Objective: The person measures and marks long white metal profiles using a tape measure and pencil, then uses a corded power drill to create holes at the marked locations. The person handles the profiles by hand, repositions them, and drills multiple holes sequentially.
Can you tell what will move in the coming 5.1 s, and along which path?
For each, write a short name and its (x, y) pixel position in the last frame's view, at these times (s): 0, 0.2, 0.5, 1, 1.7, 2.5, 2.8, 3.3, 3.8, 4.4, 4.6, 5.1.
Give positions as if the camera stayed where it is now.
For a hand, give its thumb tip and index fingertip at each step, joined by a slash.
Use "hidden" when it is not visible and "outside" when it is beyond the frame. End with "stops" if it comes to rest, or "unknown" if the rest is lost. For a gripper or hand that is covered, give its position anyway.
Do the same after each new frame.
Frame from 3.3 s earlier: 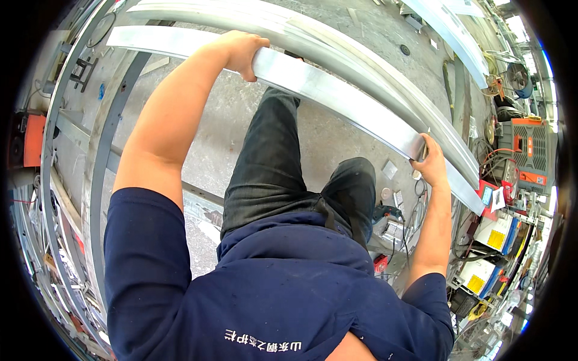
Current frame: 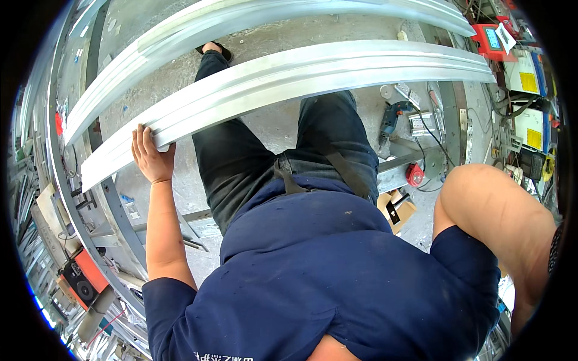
long ribbed white metal profile: hidden (272, 80) (266, 86) (260, 73) (303, 45) (285, 84) (280, 96) (315, 94) (313, 61) (351, 47) stops
blue corded power drill: (390, 119) (390, 119) (390, 119) (390, 119) (390, 119) hidden hidden hidden (413, 102) (511, 145) (536, 184) (480, 88)

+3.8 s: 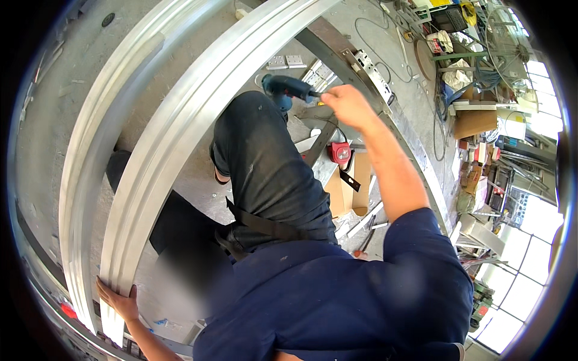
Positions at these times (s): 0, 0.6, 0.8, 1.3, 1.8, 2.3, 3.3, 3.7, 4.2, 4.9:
long ribbed white metal profile: (176, 126) (168, 207) stops
blue corded power drill: (282, 90) (409, 96) (471, 154) (261, 144) (55, 285) (37, 230) (44, 237) (50, 239) (34, 266) (54, 227)
metal drilling jig with holes: (371, 75) (371, 75) (371, 75) (371, 75) (356, 56) (383, 126) (314, 194) hidden hidden hidden
left hand: (128, 289)/(96, 277) (140, 252)/(89, 224) (277, 183)/(244, 89) (228, 289)/(294, 87) unknown
right hand: (322, 98)/(326, 100) (493, 93)/(473, 89) (548, 152)/(527, 139) (459, 142)/(451, 108) (347, 82)/(370, 70) (378, 156)/(390, 136) (313, 202)/(318, 207) (408, 129)/(435, 100) unknown

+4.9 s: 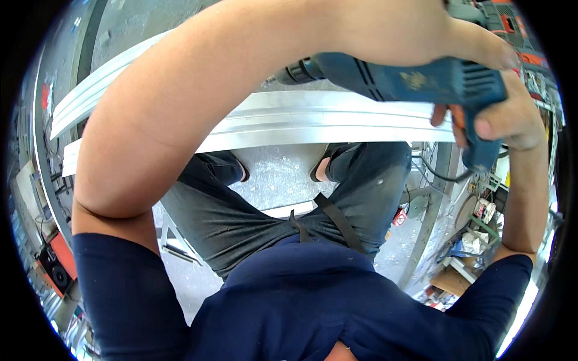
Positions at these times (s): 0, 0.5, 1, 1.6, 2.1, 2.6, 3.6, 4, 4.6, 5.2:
blue corded power drill: (415, 81) (485, 88) (514, 69) (496, 52) (424, 137) (398, 133) (385, 135) (376, 135) (367, 143) (395, 139)
left hand: (535, 100)/(450, 59) (489, 151)/(439, 89) (269, 252)/(232, 246) (366, 135)/(304, 164) (354, 106)/(374, 129) (351, 115)/(362, 128) (346, 114)/(358, 134) (347, 114)/(358, 134) (343, 122)/(356, 139) (340, 120)/(353, 137)
right hand: (480, 134)/(445, 97) (500, 193)/(459, 150) (520, 145)/(488, 131) (488, 122)/(456, 99) (448, 199)/(418, 135) (448, 188)/(408, 119) (435, 193)/(400, 125) (429, 196)/(395, 125) (419, 215)/(393, 139) (401, 230)/(386, 129)

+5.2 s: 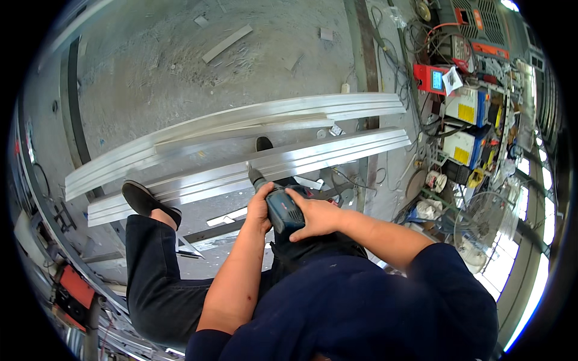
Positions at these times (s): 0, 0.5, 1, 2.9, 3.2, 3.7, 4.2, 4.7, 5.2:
blue corded power drill: (283, 209) (296, 155) (351, 128) (353, 140) stops
white power strip: (345, 88) (345, 88) (345, 88) (345, 88) (345, 88) (345, 88) (346, 97) (350, 116) (350, 116)
black power plug with cord: hidden hidden hidden (378, 143) (378, 143) (378, 143) (378, 143) (378, 143) (357, 136)
left hand: (269, 182)/(278, 186) (271, 179)/(266, 181) (265, 194)/(261, 196) (372, 78)/(362, 62) (354, 69)/(354, 62) (366, 79)/(362, 73) stops
right hand: (294, 236)/(291, 187) (284, 172)/(302, 152) (333, 138)/(351, 135) (371, 200)/(370, 201) (371, 177)/(371, 177) (341, 126)/(347, 122) (332, 108)/(336, 102) (354, 128)/(359, 131) (361, 132)/(364, 133)

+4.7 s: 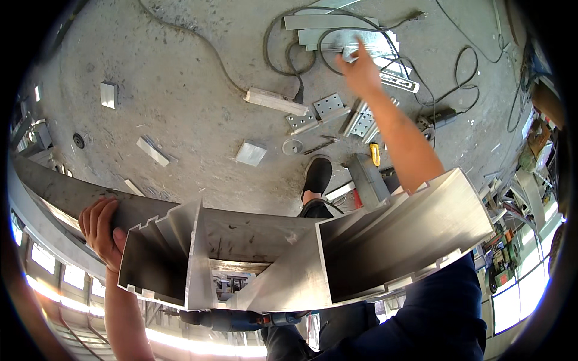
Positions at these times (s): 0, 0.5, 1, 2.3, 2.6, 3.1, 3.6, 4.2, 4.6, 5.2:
white power strip: (275, 101) (275, 101) (275, 101) (275, 101) (275, 101) (261, 112) (250, 112) (281, 88) (273, 94) (270, 99)
black power plug with cord: (415, 15) (359, 60) (286, 79) (281, 89) (274, 91) (265, 98) (263, 100) (291, 75) (286, 87) (272, 102)
right hand: (335, 57)/(357, 39) (354, 54)/(367, 41) (290, 81)/(289, 66) (291, 87)/(279, 87) (285, 85)/(271, 88) (273, 94)/(262, 93) (260, 120)/(260, 101) (298, 80)/(293, 65) (291, 87)/(288, 87) (279, 118)/(276, 113)

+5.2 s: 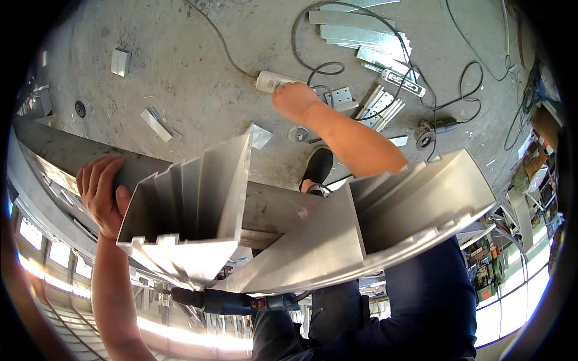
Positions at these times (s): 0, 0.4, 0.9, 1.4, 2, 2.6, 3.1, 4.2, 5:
black power plug with cord: (283, 88) (291, 72) hidden hidden hidden hidden hidden hidden hidden
left hand: (124, 184)/(116, 160) (130, 165)/(126, 147) (92, 188)/(47, 152) (195, 293)/(189, 287) (275, 304)/(280, 298) (325, 302)/(336, 296) (344, 304)/(358, 297) (339, 288)/(348, 283) (326, 302)/(331, 297)
right hand: (288, 104)/(285, 100) (364, 138)/(369, 113) (397, 285)/(410, 278) (375, 295)/(379, 286) (365, 330)/(385, 301) (196, 340)/(202, 327) (159, 343)/(149, 331) (191, 326)/(185, 317) (207, 331)/(196, 319)

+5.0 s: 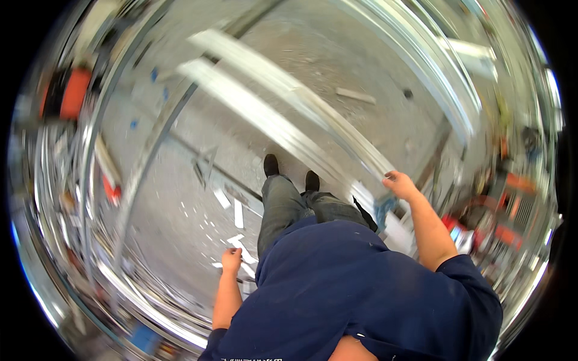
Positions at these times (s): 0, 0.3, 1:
left hand: (240, 248)/(238, 250) (216, 164)/(210, 162) (365, 153)/(381, 132)
right hand: (383, 182)/(386, 176) (372, 248)/(373, 250) (289, 233)/(283, 233)

